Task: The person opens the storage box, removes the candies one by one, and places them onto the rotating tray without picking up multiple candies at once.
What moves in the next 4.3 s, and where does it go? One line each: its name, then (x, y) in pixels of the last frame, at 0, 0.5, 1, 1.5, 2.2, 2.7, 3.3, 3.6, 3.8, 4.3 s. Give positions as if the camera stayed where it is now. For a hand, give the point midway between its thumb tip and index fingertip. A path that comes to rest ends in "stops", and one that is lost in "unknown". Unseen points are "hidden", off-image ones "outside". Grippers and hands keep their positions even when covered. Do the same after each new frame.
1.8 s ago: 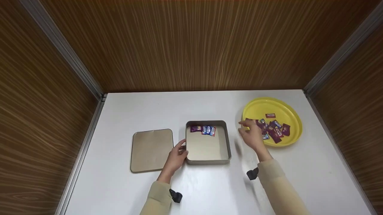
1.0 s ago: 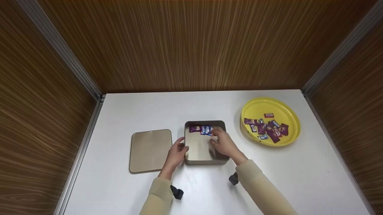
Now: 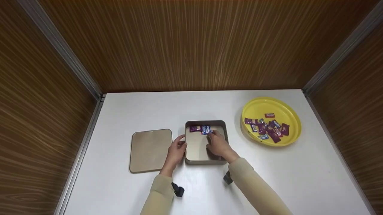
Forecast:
small blue and red wrapped candy: (211, 132) (211, 136) hidden hidden hidden hidden (220, 138) (230, 135) (238, 132) (257, 129)
right hand: (211, 139) (214, 142) (213, 144) (213, 146) (212, 144) (213, 142) (224, 137) (234, 133) (242, 130) (262, 127)

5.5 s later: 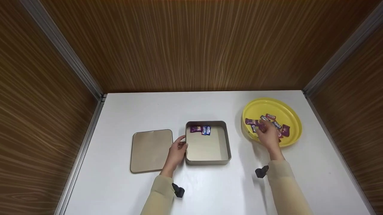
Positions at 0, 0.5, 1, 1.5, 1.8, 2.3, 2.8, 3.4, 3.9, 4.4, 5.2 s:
small blue and white wrapped candy: (208, 130) (208, 130) (208, 130) (208, 130) (208, 129) (210, 132) (210, 137) hidden hidden hidden (216, 143)
right hand: (262, 124) (242, 127) (223, 132) (210, 136) (208, 136) (207, 139) (210, 144) (213, 143) (213, 142) (213, 143) (221, 141)

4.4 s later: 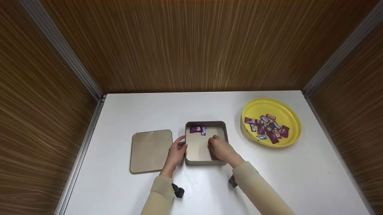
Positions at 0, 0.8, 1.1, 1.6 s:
small blue and white wrapped candy: hidden (215, 144) (228, 140) hidden
right hand: (213, 143) (221, 142) (231, 138) unknown

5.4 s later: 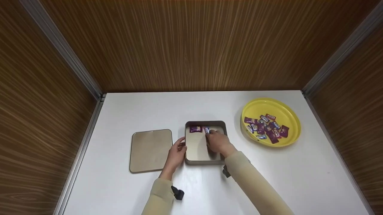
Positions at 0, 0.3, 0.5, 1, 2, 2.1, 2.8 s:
small blue and white wrapped candy: (207, 130) (207, 133) (207, 140) (206, 141) (211, 140) (212, 140) (232, 137)
right hand: (211, 136) (213, 137) (214, 138) (212, 139) (214, 140) (216, 140) (235, 136)

